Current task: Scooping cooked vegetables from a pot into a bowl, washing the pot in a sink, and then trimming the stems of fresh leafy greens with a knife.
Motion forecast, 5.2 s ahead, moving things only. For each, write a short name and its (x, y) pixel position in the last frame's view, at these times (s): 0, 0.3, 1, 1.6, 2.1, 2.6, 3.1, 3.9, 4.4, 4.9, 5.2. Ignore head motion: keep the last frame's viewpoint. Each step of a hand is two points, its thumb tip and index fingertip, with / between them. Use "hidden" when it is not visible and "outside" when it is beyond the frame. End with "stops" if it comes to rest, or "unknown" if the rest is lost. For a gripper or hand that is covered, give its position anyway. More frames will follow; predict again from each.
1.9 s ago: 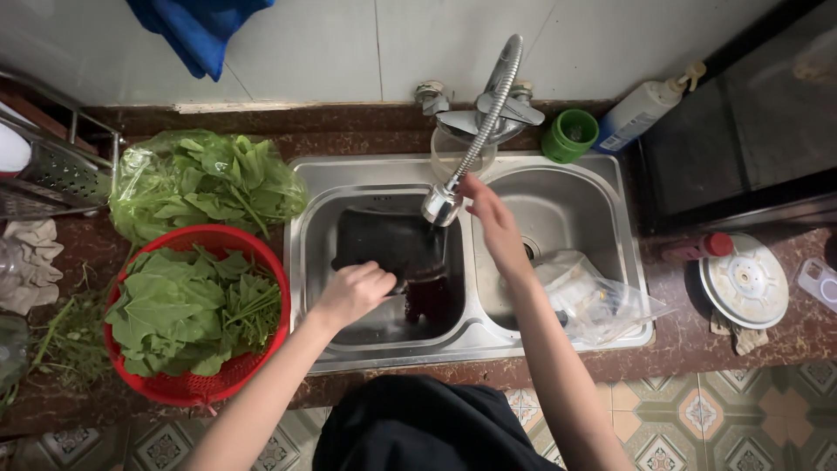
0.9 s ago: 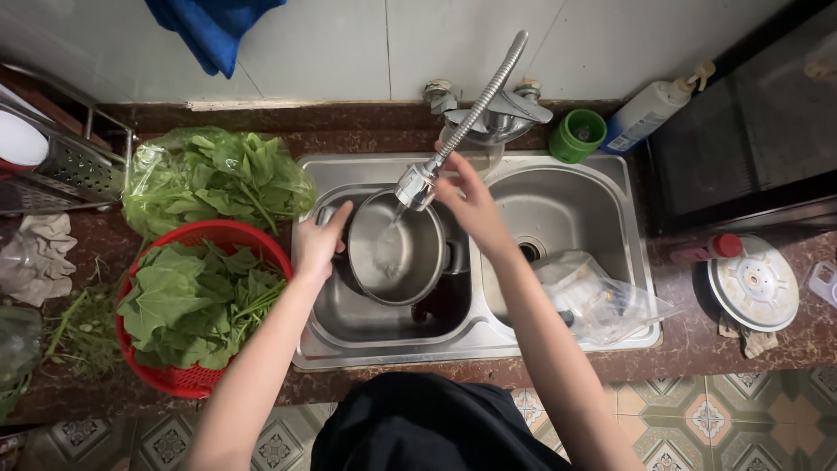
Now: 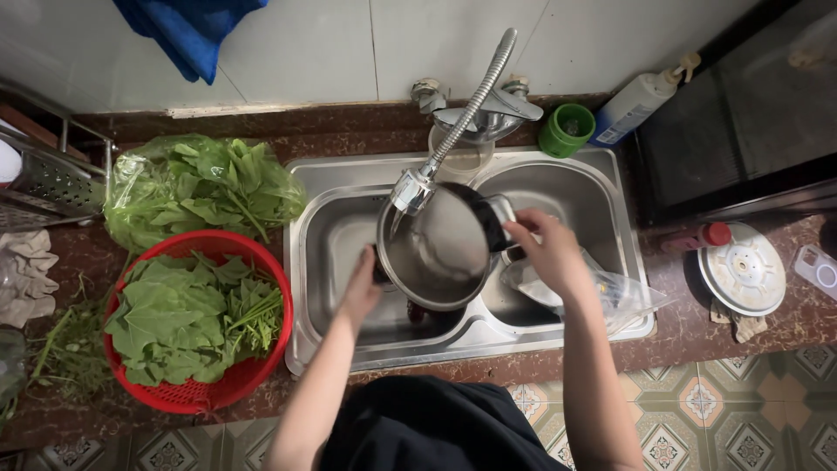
black steel pot with two handles: (438, 245) (419, 226) (378, 235) (395, 233) (392, 208) (400, 210) (396, 189) (414, 242) (430, 244) (458, 238) (423, 240)
chrome faucet lever: (517, 106) (517, 106) (517, 106) (529, 106) (576, 105) stops
left hand: (367, 247)/(379, 243) (354, 221)/(351, 218) (396, 259)/(383, 257) (379, 272)/(379, 272) (370, 252)/(372, 251) (371, 256)/(369, 252) (369, 235)/(352, 225) (376, 305)/(382, 298) (398, 312)/(398, 309) (442, 319)/(434, 312) (367, 248)/(354, 248)
right hand: (506, 227)/(512, 220) (504, 238)/(498, 234) (498, 194)/(505, 165) (548, 148)/(543, 125) (480, 248)/(487, 219) (456, 244)/(465, 214) (430, 230)/(440, 198) (460, 232)/(456, 218) (470, 239)/(461, 237) (502, 239)/(494, 232) (498, 231)/(489, 224)

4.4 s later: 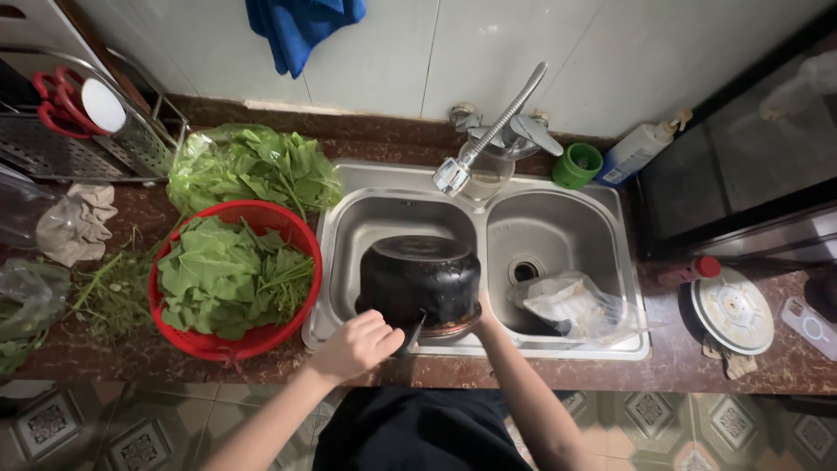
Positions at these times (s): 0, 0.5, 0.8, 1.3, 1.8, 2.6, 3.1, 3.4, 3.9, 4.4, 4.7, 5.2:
black steel pot with two handles: (418, 285) (446, 274) (419, 274) (147, 391) outside outside outside outside stops
small clear plastic bag of greens: (31, 298) (31, 298) (31, 298) (31, 298) (31, 298) (31, 298) (31, 298) (31, 298) (31, 298) (31, 298) outside outside
left hand: (391, 344)/(391, 339) (433, 343)/(425, 335) (357, 276)/(346, 279) outside outside outside outside outside outside outside outside outside
right hand: (459, 286)/(450, 285) (488, 282)/(481, 278) (483, 274)/(475, 270) (248, 289)/(243, 290) outside outside outside outside outside (57, 198)/(69, 193) (90, 230)/(104, 218) outside

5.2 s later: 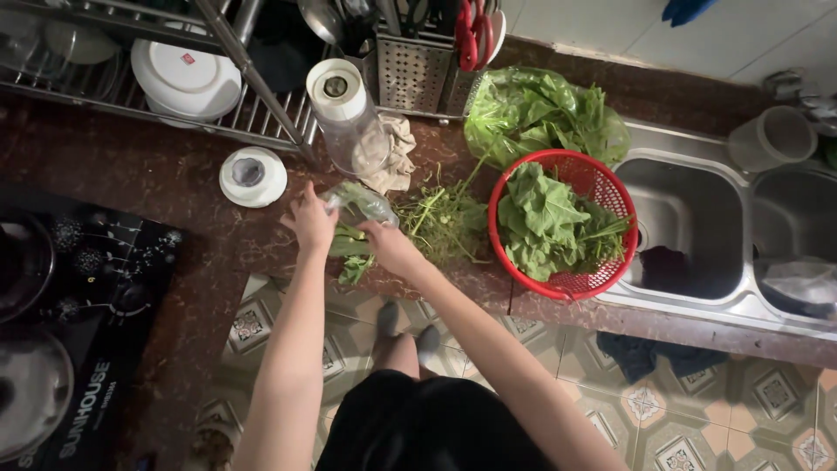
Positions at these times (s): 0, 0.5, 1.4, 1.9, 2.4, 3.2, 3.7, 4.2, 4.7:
small clear plastic bag of greens: (356, 213) (342, 223) (338, 234) (362, 251) (361, 253) (355, 243) (344, 201) (320, 208) (320, 208)
leafy green stem: (354, 267) (354, 267) (354, 267) (354, 267) (354, 267) (354, 267) (354, 267) (381, 270) (366, 268)
left hand: (336, 211)/(311, 182) (287, 226)/(289, 219) (303, 205)/(286, 190) (336, 246)/(324, 202) (334, 242)/(336, 238) (318, 238)/(314, 237) (303, 243)/(303, 237) (368, 284)/(371, 279) (370, 263)/(377, 259)
right hand: (365, 237)/(355, 226) (381, 231)/(367, 219) (344, 196)/(332, 197) (348, 224)/(359, 208) (357, 247)/(349, 254) (350, 228)/(343, 220) (373, 180)/(374, 157) (389, 274)/(395, 258) (391, 289)/(394, 273)

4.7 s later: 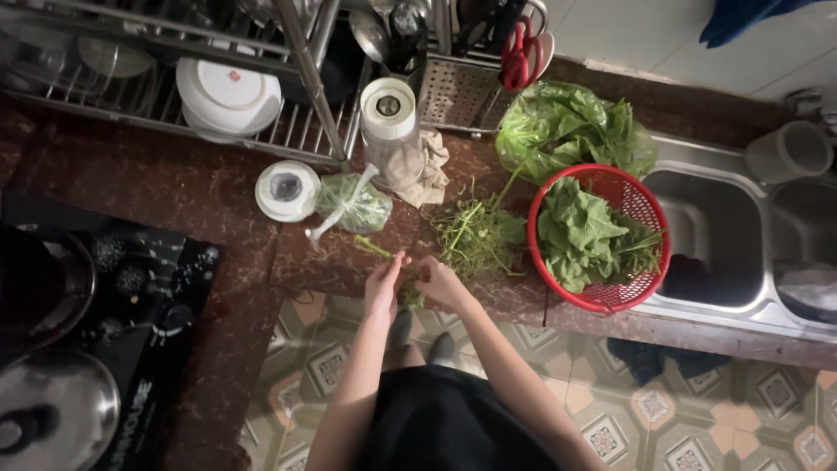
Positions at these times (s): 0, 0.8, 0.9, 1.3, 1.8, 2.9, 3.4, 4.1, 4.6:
leafy green stem: (396, 264) outside outside outside outside outside outside outside outside
left hand: (398, 259)/(403, 255) outside outside outside outside outside outside outside outside
right hand: (416, 287)/(419, 271) (171, 460)/(161, 444) outside outside outside outside outside outside outside

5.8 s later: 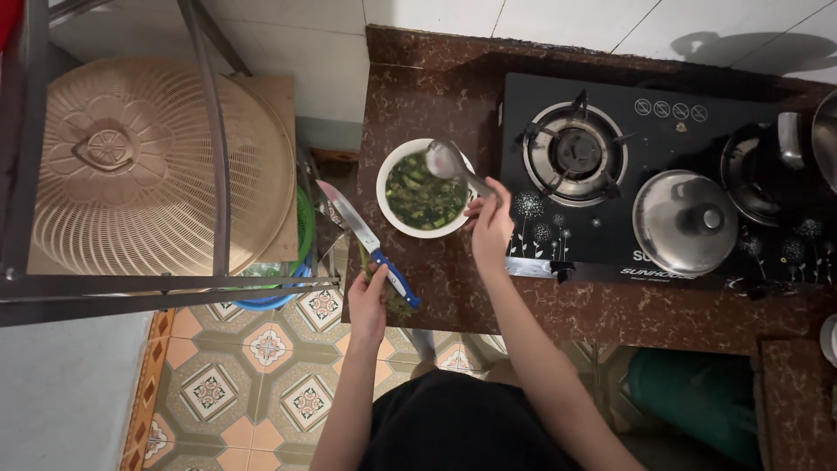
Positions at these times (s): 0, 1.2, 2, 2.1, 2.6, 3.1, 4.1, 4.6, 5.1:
leafy green stem: (374, 277) (449, 266) outside outside outside outside outside outside outside
blue-handled knife: (369, 243) (457, 227) outside outside outside outside outside outside outside
metal spoon: (462, 171) (486, 217) hidden hidden hidden hidden hidden hidden hidden
left hand: (383, 269)/(382, 267) (462, 262)/(462, 256) outside outside outside outside outside outside outside
right hand: (494, 198)/(490, 184) (499, 275)/(484, 264) outside outside outside outside outside outside outside

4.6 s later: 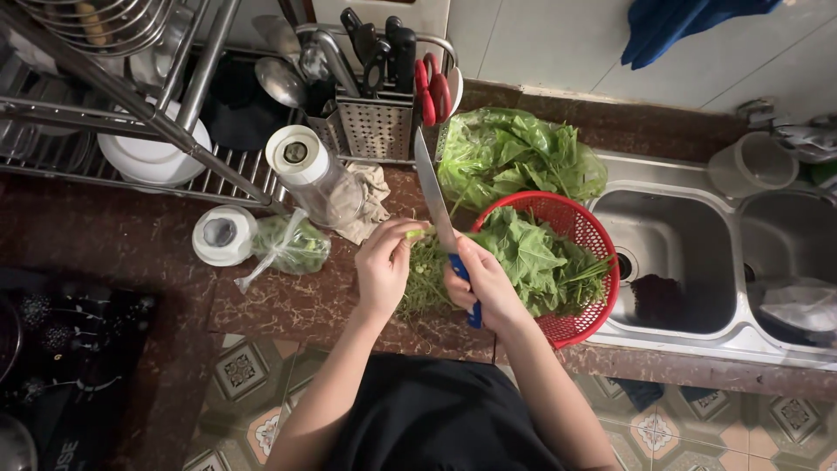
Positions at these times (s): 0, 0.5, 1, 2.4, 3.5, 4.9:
leafy green stem: (411, 237) (317, 223) (339, 228) (392, 230) (327, 242) (430, 234)
blue-handled knife: (445, 229) (449, 239) (440, 257) (424, 251) (447, 272) (503, 183)
left hand: (411, 234)/(420, 223) (329, 222)/(335, 215) (341, 226)/(337, 221) (403, 252)/(407, 245) (314, 246)/(298, 242) (419, 273)/(422, 255)
right hand: (462, 242)/(437, 233) (458, 240)/(442, 229) (444, 254)/(433, 255) (444, 264)/(428, 262) (440, 256)/(435, 260) (475, 219)/(509, 172)

